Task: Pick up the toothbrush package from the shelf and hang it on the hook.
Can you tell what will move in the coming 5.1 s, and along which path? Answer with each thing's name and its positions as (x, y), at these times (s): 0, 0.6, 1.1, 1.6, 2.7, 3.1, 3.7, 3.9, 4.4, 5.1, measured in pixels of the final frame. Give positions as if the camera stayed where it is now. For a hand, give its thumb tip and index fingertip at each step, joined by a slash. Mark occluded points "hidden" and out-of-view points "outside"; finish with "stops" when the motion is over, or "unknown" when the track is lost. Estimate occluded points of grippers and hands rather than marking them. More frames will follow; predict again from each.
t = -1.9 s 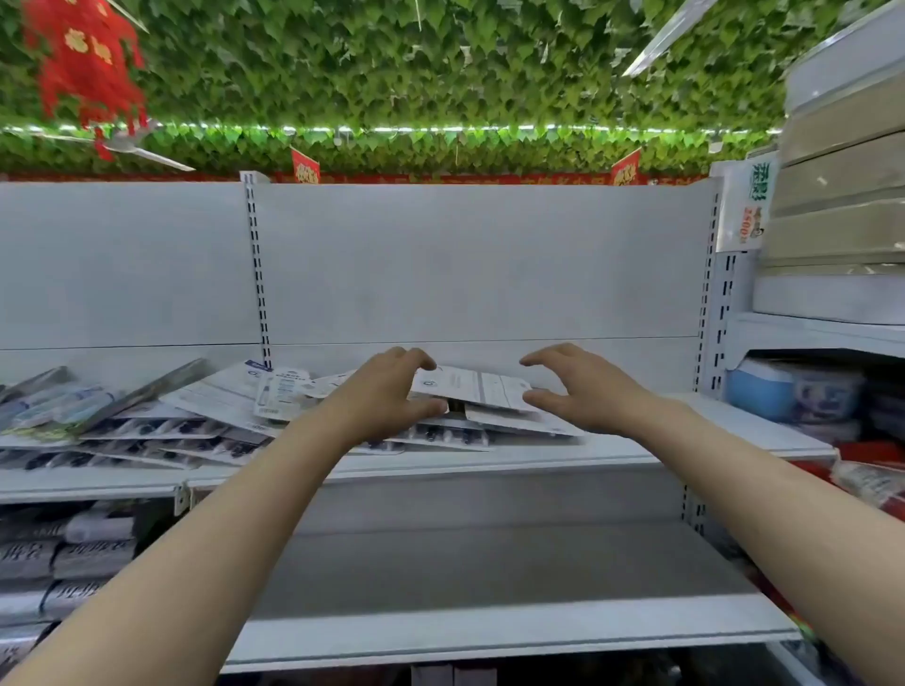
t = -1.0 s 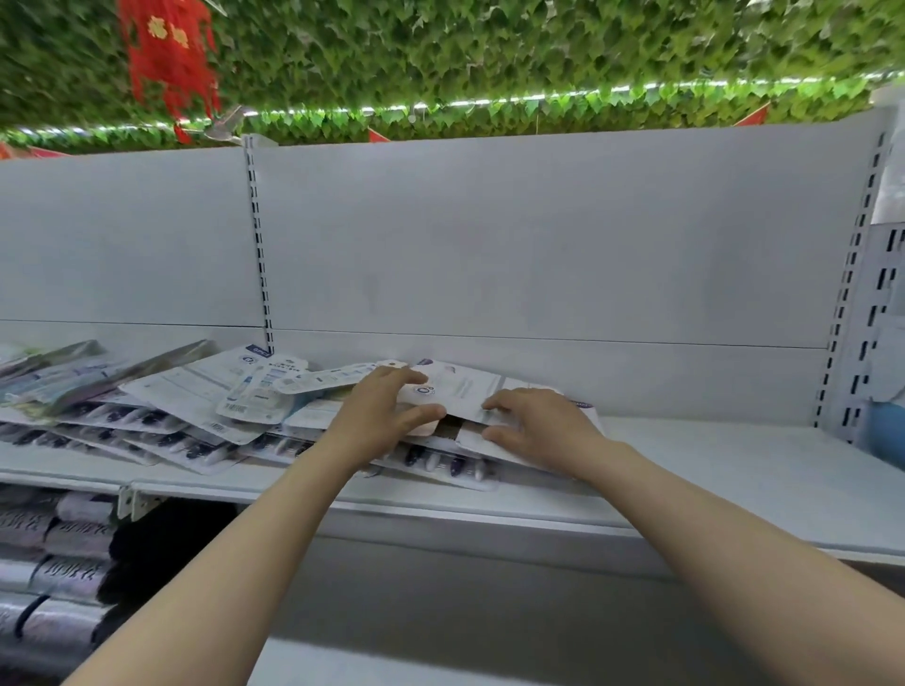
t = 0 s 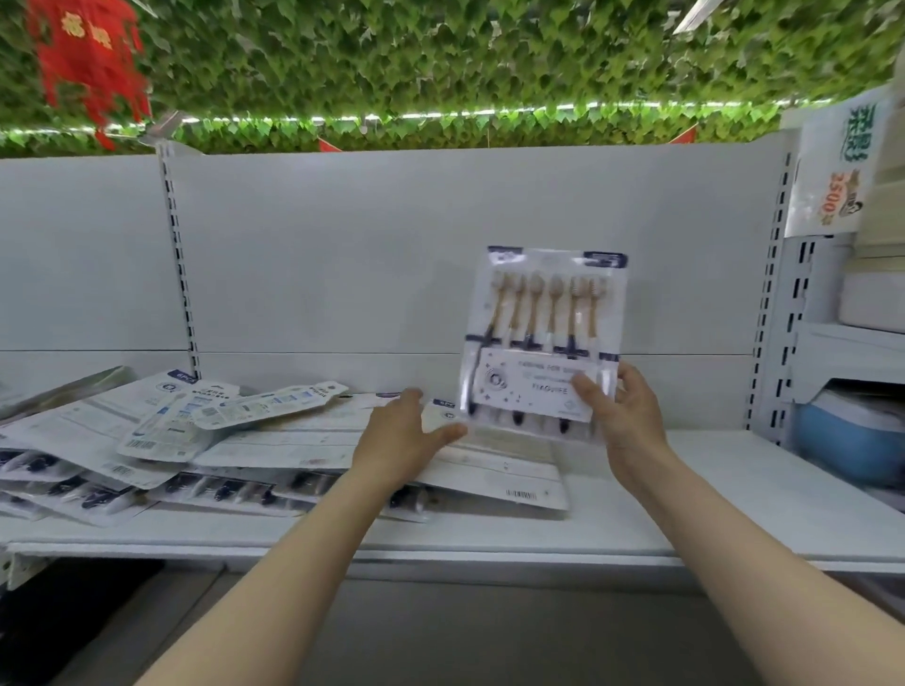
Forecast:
six-pack of toothbrushes: (544, 341) (583, 339) (592, 311) (621, 330) (670, 351) (617, 314) (306, 283) (92, 292) outside outside
six-pack of toothbrushes: (492, 461) (494, 439) (451, 358) (527, 395) (543, 374) (474, 338) (43, 343) outside outside hidden
left hand: (469, 425)/(424, 399) (484, 441)/(410, 377) (435, 348)/(419, 338) (509, 400)/(506, 368) (512, 418)/(470, 395) (450, 397)/(414, 389) (48, 417)/(27, 412) outside outside unknown
right hand: (573, 377)/(589, 367) (606, 378)/(623, 369) (611, 359)/(628, 347) (636, 377)/(653, 365) (685, 391)/(704, 377) (634, 358)/(651, 351) (333, 330)/(348, 322) (136, 341)/(156, 326) outside outside

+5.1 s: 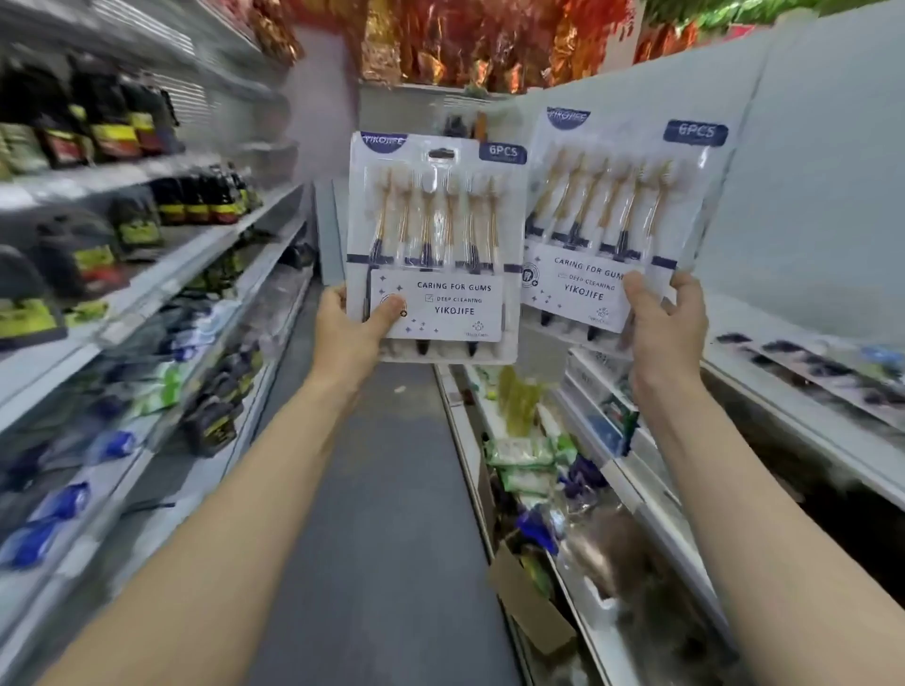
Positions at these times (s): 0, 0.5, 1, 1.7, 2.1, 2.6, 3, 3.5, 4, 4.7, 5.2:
six-pack of toothbrushes: (617, 232) (468, 214) (458, 213) (458, 196) (463, 192) (476, 190) (485, 190) (498, 190) (497, 187) stops
six-pack of toothbrushes: (436, 248) (351, 210) (376, 203) (400, 184) (411, 178) (428, 176) (438, 176) (444, 175) (440, 175) (448, 175) (455, 177)
left hand: (400, 296)/(369, 285) (332, 236)/(323, 234) (360, 220)/(357, 219) (387, 195)/(387, 193) (400, 186)/(401, 187) (418, 185)/(418, 184) (428, 185)/(429, 185) (434, 184)/(437, 184) (432, 185)/(433, 185) (446, 185)/(450, 187) (454, 192)/(458, 191)
right hand: (631, 270)/(652, 269) (459, 231)/(468, 228) (446, 217)/(454, 216) (439, 194)/(446, 195) (441, 187)/(447, 188) (454, 187)/(458, 187) (462, 188)/(467, 187) (474, 190)/(477, 192) (471, 182)/(483, 186) (457, 158)/(463, 161) (464, 163)/(467, 162)

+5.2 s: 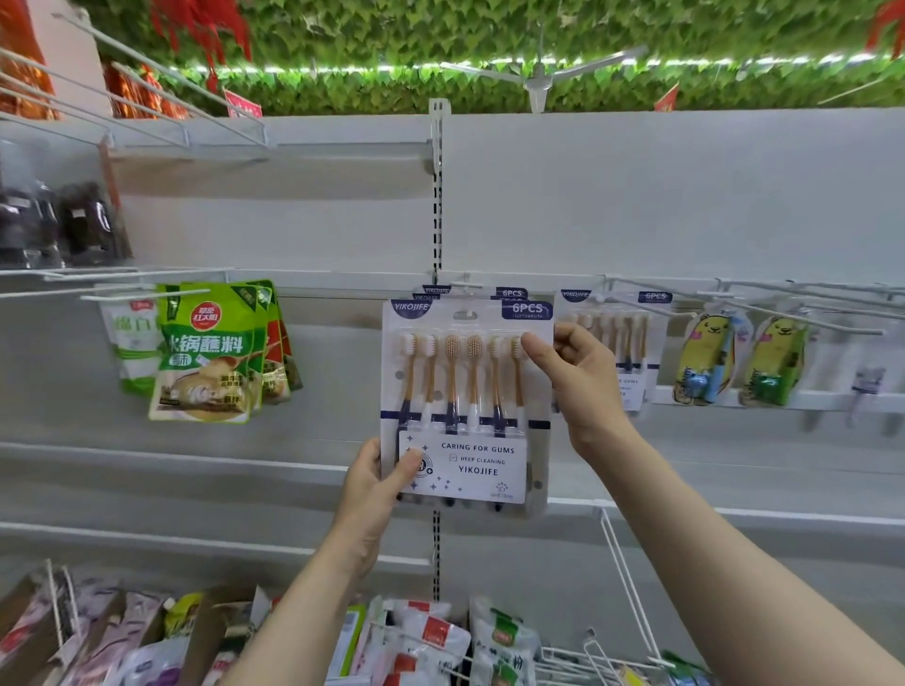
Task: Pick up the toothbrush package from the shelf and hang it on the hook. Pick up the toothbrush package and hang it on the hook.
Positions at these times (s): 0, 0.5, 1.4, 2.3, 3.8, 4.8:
six-pack of toothbrushes: (467, 405) (468, 379) (469, 362) (462, 361) hidden hidden
left hand: (421, 454)/(415, 439) (426, 422)/(420, 418) (437, 408)/(430, 405) (502, 517)/(476, 465) outside outside
right hand: (525, 340)/(528, 335) (521, 328)/(525, 332) (513, 317)/(515, 315) (615, 500)/(624, 458) unknown

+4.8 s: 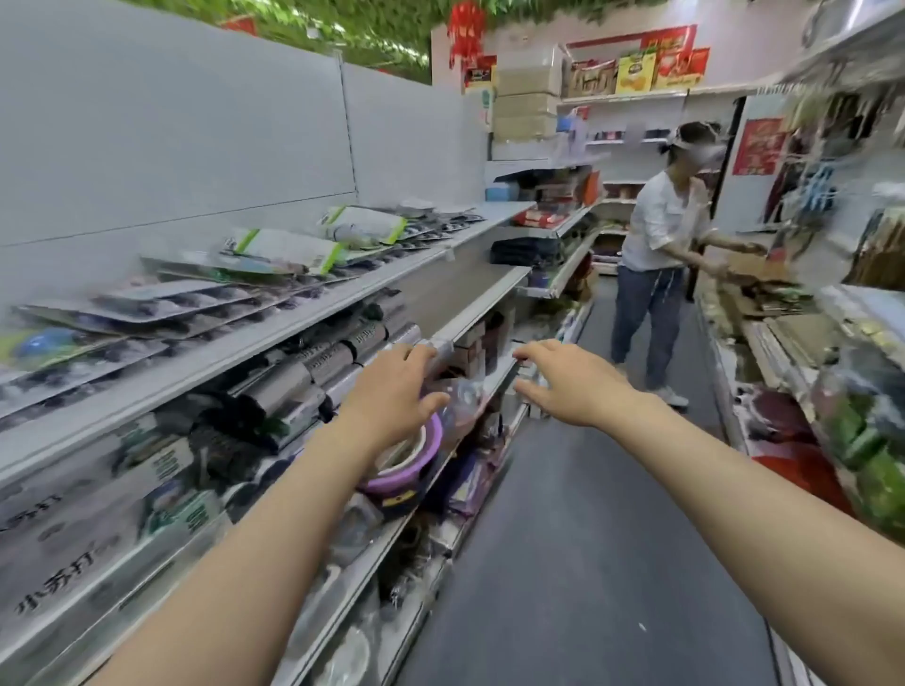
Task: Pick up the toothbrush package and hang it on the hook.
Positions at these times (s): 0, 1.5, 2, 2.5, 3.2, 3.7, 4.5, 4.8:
six-pack of toothbrushes: hidden (459, 200) (463, 198) (472, 185) (471, 159) (473, 156) (485, 164) (493, 166)
left hand: (445, 396)/(430, 354) (463, 206)/(446, 200) (470, 205)/(445, 211) (464, 199)/(441, 211) (468, 178)/(438, 176) (476, 173)/(443, 157) (470, 209)/(452, 214) (477, 213)/(459, 219)
right hand: (512, 380)/(514, 350) (466, 200)/(463, 197) (465, 199)/(457, 193) (477, 194)/(470, 188) (485, 169)/(462, 178) (486, 157)/(471, 163) (487, 178)/(481, 178) (494, 181)/(489, 179)

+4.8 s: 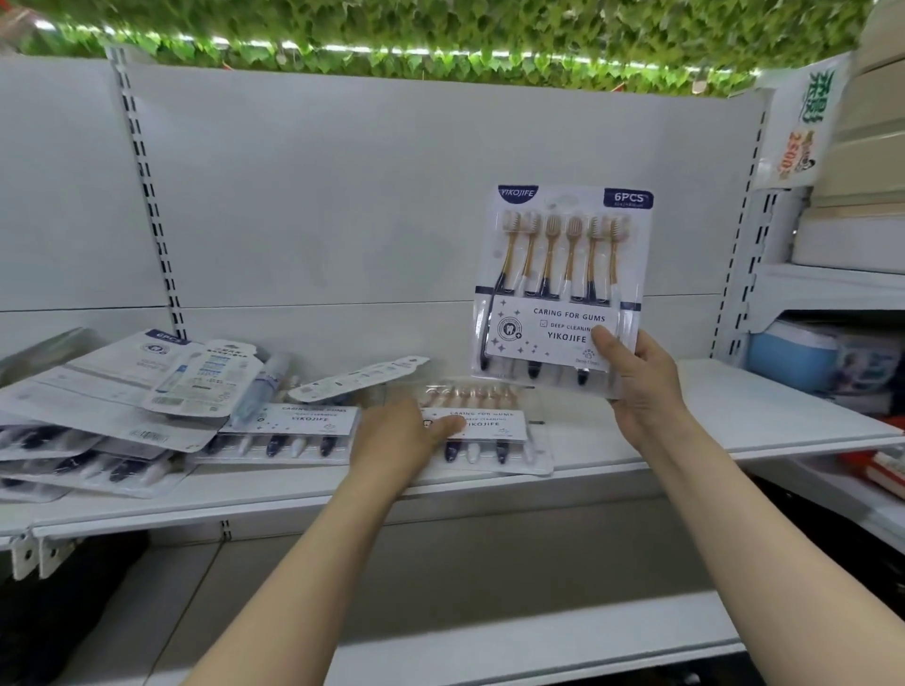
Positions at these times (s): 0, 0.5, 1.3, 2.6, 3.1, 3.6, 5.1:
six-pack of toothbrushes: (563, 289) (591, 300) (608, 246) hidden hidden hidden hidden
six-pack of toothbrushes: (474, 426) (516, 445) (478, 396) hidden hidden hidden hidden
left hand: (459, 416)/(420, 412) (502, 432)/(441, 422) (444, 428)/(394, 414) unknown
right hand: (593, 332)/(592, 324) (608, 354)/(609, 344) (627, 330)/(624, 315) unknown

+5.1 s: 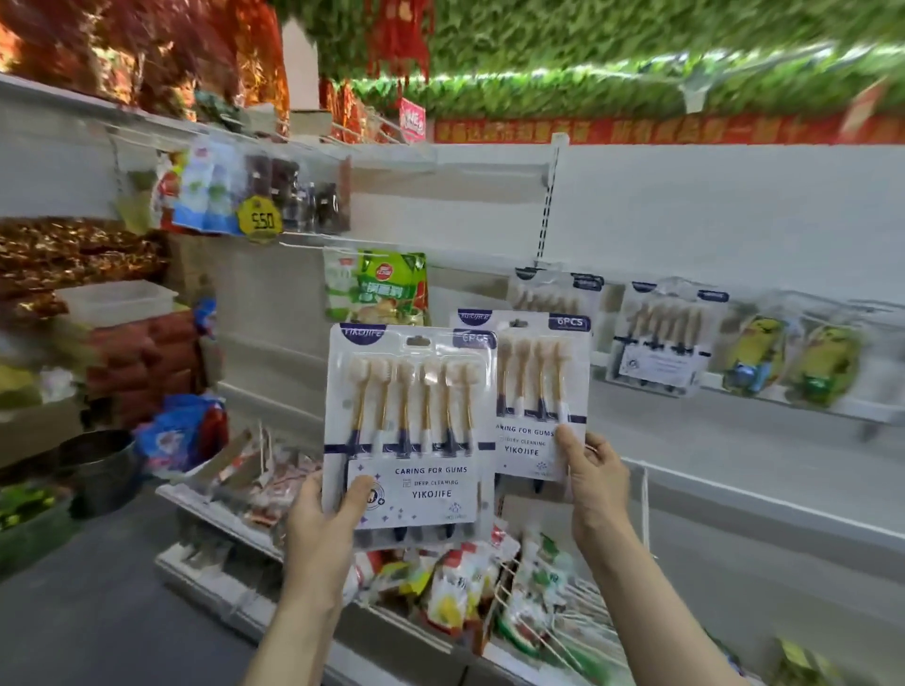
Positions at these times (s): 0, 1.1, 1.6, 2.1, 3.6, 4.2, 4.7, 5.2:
six-pack of toothbrushes: (525, 397) (545, 331) (532, 315) (532, 315) (532, 315) hidden hidden hidden
six-pack of toothbrushes: (410, 434) (482, 345) (510, 341) (532, 339) (537, 324) hidden hidden hidden
left hand: (369, 477)/(360, 468) (452, 363)/(448, 359) (478, 350)/(468, 351) (501, 359)/(498, 353) (604, 431)/(595, 406) outside outside unknown
right hand: (557, 428)/(564, 432) (565, 358)/(571, 366) (556, 302)/(563, 297) (580, 300)/(587, 293) (683, 427)/(704, 410) outside unknown

